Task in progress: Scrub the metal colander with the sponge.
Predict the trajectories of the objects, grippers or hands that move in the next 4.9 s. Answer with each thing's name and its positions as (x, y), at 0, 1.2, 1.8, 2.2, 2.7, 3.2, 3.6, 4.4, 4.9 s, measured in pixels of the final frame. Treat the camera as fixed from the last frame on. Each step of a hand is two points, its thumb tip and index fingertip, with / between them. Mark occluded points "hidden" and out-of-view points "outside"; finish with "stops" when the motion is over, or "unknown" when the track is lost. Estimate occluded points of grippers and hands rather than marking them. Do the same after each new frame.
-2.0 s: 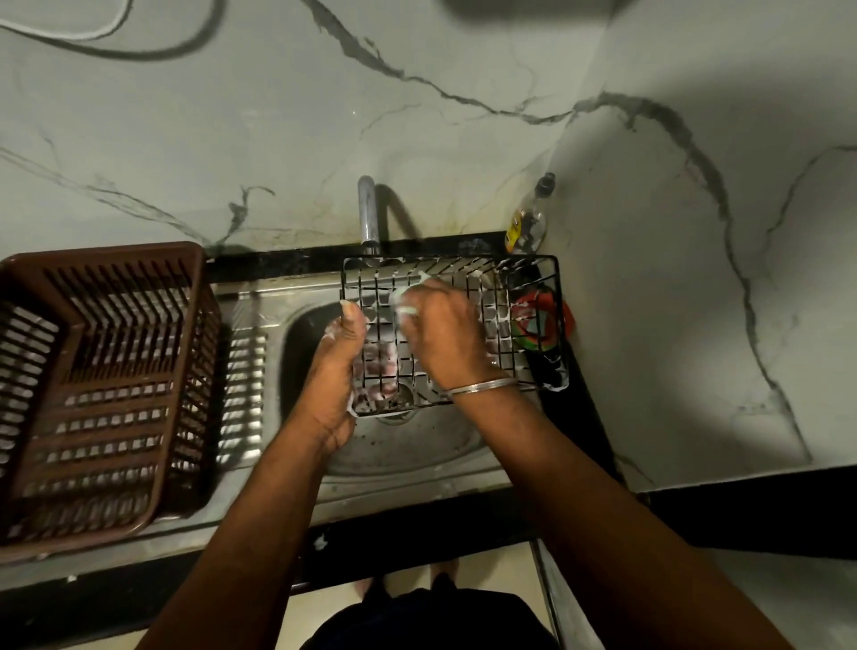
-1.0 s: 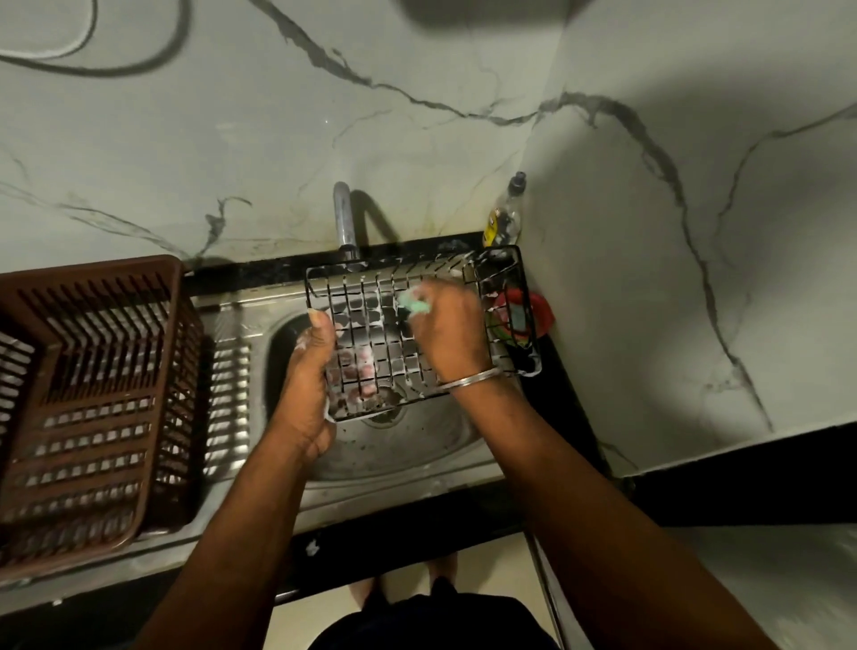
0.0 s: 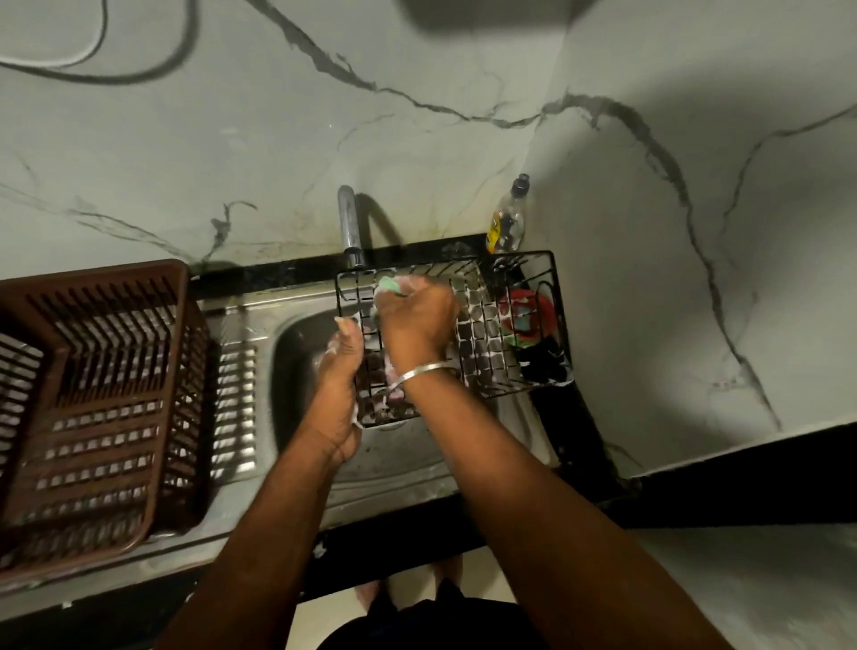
black wire basket: (453, 335) (438, 325) (422, 325) (419, 323) (411, 328) (410, 329) (405, 329) (389, 327) (395, 324)
green sponge: (390, 288) (348, 308) (421, 274) (431, 276) (439, 276) (434, 275) (458, 267) (424, 311) (405, 344)
left hand: (351, 320)/(385, 335) (336, 301)/(373, 318) (322, 309)/(347, 324) (321, 311)/(342, 324) (320, 313)/(339, 327) (320, 319)/(334, 329) (316, 318)/(330, 329) (305, 310)/(321, 323) (310, 305)/(324, 323)
right hand: (379, 296)/(389, 283) (371, 329)/(362, 321) (424, 290)/(428, 266) (434, 291)/(436, 270) (439, 290)/(437, 267) (438, 301)/(433, 271) (453, 289)/(447, 278) (434, 319)/(424, 306) (410, 357)/(397, 347)

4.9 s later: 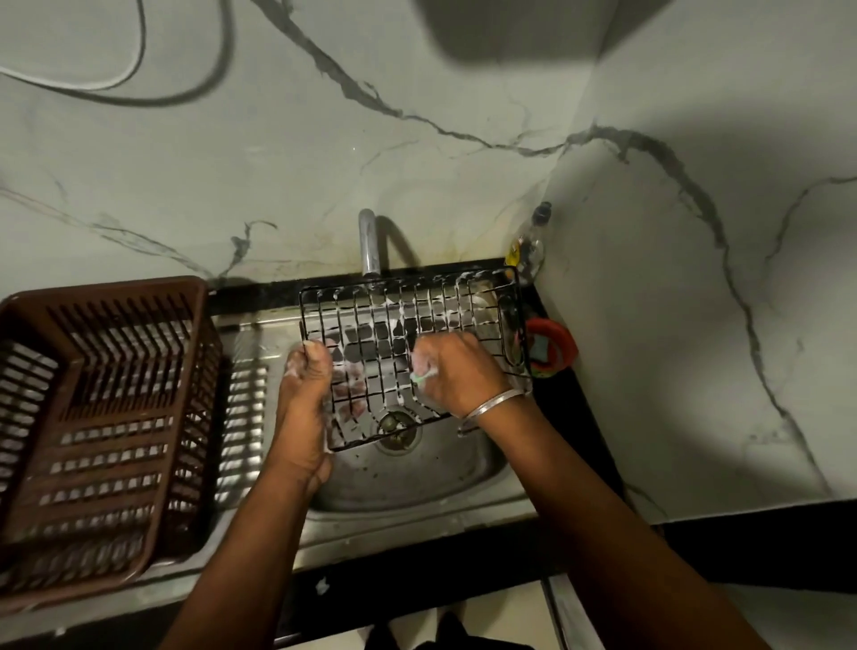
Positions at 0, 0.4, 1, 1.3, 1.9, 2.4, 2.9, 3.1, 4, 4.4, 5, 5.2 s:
black wire basket: (414, 357) (424, 358) (429, 367) (410, 355) (421, 363) (419, 360) (414, 364) (422, 363) (418, 338) (439, 393) (411, 393) (407, 406)
green sponge: (422, 375) (367, 391) (385, 405) (406, 393) (459, 393) (389, 384) (366, 403) (361, 394) (412, 404) (444, 369) (379, 355) (415, 326)
left hand: (329, 337)/(341, 350) (336, 334)/(360, 349) (333, 346)/(356, 358) (303, 335)/(328, 350) (323, 342)/(338, 352) (322, 336)/(342, 340) (332, 339)/(351, 348) (330, 333)/(360, 347) (341, 325)/(361, 338) (375, 342)/(397, 348) (339, 335)/(364, 352) (336, 349)/(355, 365)
right hand: (426, 388)/(414, 378) (367, 405)/(363, 399) (397, 387)/(387, 384) (419, 388)/(412, 383) (464, 389)/(445, 368) (401, 385)/(390, 380) (363, 396)/(358, 392) (359, 397)/(355, 388) (413, 390)/(400, 384) (437, 355)/(425, 340) (416, 363)/(390, 367) (438, 333)/(429, 302)

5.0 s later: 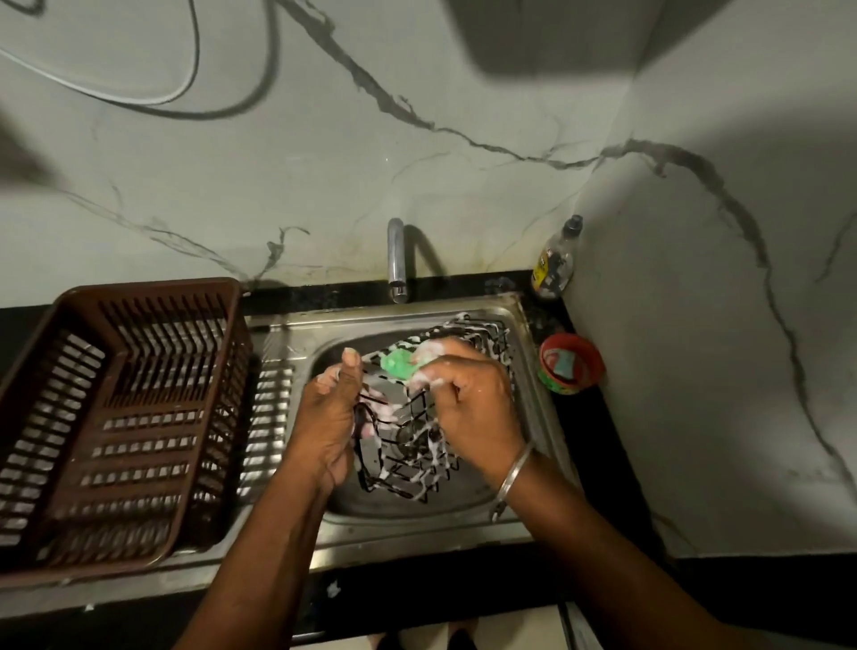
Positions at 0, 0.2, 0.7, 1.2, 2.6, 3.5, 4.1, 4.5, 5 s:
black wire basket: (428, 402) (424, 415) (429, 383) (423, 371) (425, 368) (432, 384) (439, 388) (420, 395) (419, 394)
green sponge: (399, 363) (436, 336) (395, 363) (412, 367) (467, 359) (424, 343) (394, 331) (469, 303) (497, 290)
left hand: (361, 341)/(385, 359) (358, 354)/(376, 371) (345, 340)/(370, 355) (332, 347)/(344, 357) (322, 348)/(357, 368) (337, 345)/(352, 359) (341, 339)/(362, 356) (328, 350)/(351, 360) (319, 350)/(344, 363)
right hand: (435, 373)/(409, 375) (459, 344)/(451, 313) (423, 375)/(405, 358) (438, 384)/(412, 375) (490, 376)/(465, 370) (427, 357)/(416, 344) (395, 352)/(388, 337) (472, 327)/(456, 314) (495, 306)/(483, 298)

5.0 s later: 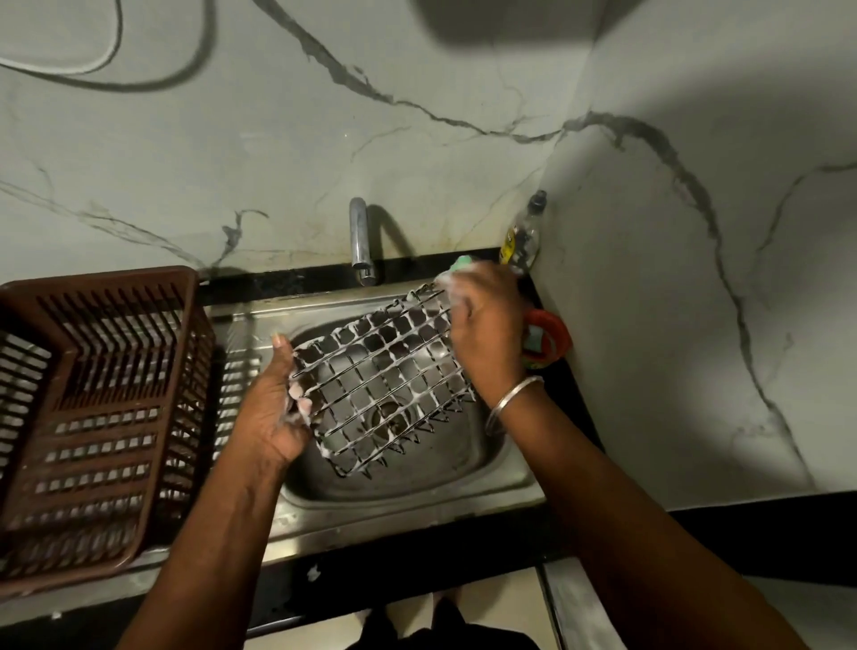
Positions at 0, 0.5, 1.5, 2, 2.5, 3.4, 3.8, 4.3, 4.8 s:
black wire basket: (390, 377) (390, 371) (396, 338) (406, 324) (393, 352) (384, 366) (382, 354) (385, 348) (383, 357)
green sponge: (462, 268) (471, 295) (444, 349) (408, 369) (410, 328) (401, 356) (402, 367) (419, 380) (422, 382)
left hand: (282, 338)/(311, 349) (284, 328)/(315, 341) (295, 330)/(328, 347) (305, 318)/(325, 341) (334, 309)/(371, 326) (317, 324)/(356, 326) (303, 317)/(345, 316) (292, 320)/(331, 316) (298, 311)/(335, 302)
right hand: (460, 285)/(448, 277) (477, 321)/(461, 308) (461, 370)/(440, 362) (421, 400)/(395, 390) (427, 334)/(410, 321) (420, 378)/(399, 373) (428, 381)/(407, 358) (447, 401)/(423, 390) (427, 406)/(417, 394)

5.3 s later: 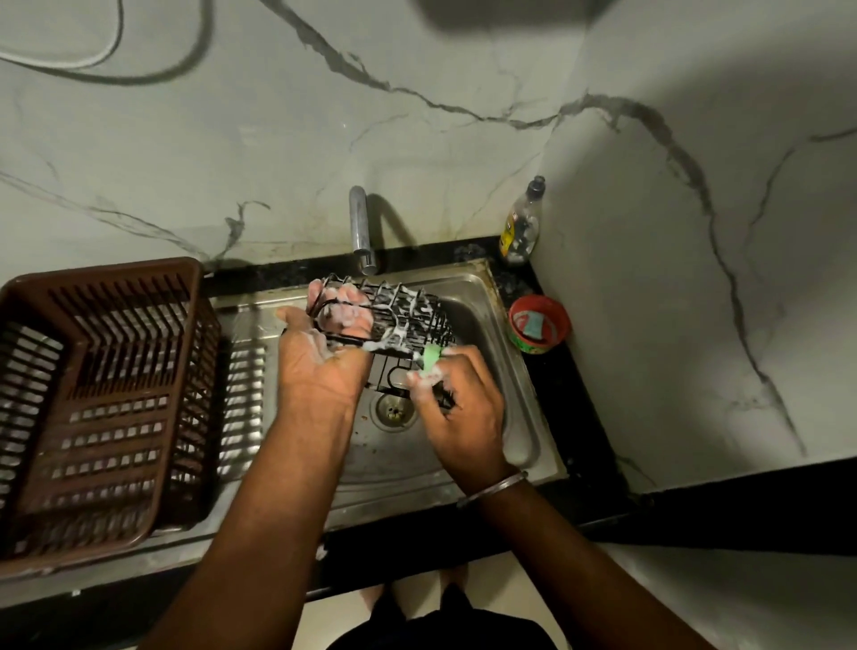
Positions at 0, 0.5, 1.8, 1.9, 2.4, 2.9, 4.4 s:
black wire basket: (386, 335) (384, 334) (405, 334) (401, 335) (420, 343) (418, 321) (405, 311)
green sponge: (430, 360) (438, 373) (397, 308) (392, 313) (352, 293) (393, 319) (495, 286)
left hand: (295, 299)/(329, 283) (315, 327)/(341, 311) (333, 304)/(363, 295) (332, 302)/(360, 294) (337, 304)/(390, 297) (321, 298)/(355, 288) (309, 313)/(333, 297)
right hand: (417, 371)/(430, 371) (422, 377)/(433, 364) (400, 336)/(412, 313) (421, 338)/(418, 320) (364, 315)/(363, 299) (428, 333)/(411, 320) (512, 313)/(511, 297)

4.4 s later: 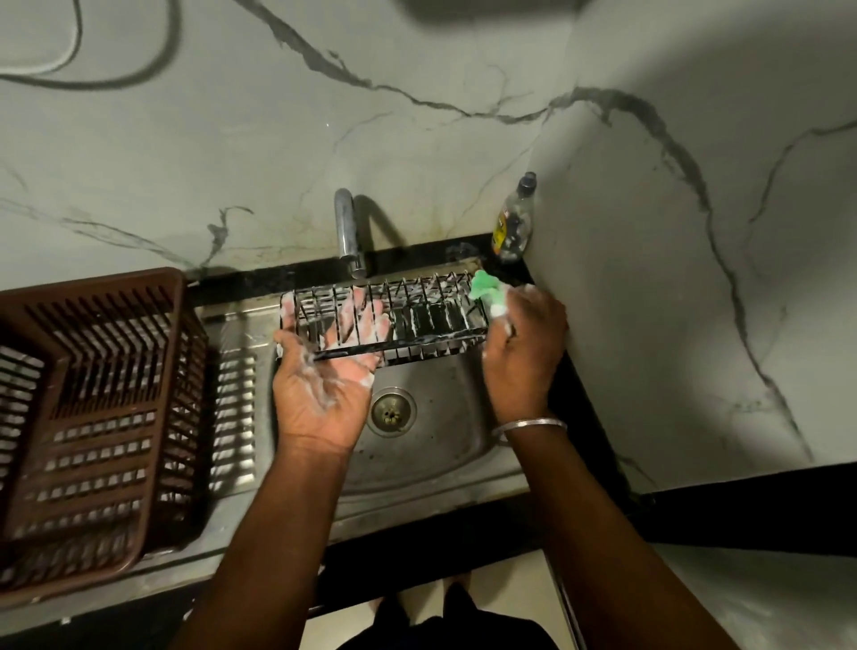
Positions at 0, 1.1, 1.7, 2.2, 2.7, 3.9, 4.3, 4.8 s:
black wire basket: (395, 319) (389, 326) (432, 371) (413, 367) (395, 358) (396, 336) (386, 330) (380, 300)
green sponge: (487, 290) (424, 331) (443, 293) (396, 296) (408, 263) (399, 336) (396, 316) (400, 385)
left hand: (294, 326)/(320, 307) (280, 327)/(311, 296) (343, 327)/(365, 347) (412, 323)/(398, 286) (415, 321)/(379, 276) (385, 263)/(345, 280) (382, 276)/(358, 289) (360, 256)/(334, 267)
right hand: (505, 318)/(504, 301) (461, 353)/(447, 336) (479, 292)/(462, 286) (430, 285)/(402, 281) (444, 285)/(438, 264) (389, 342)/(393, 350) (393, 330)/(395, 323) (389, 397)/(402, 408)

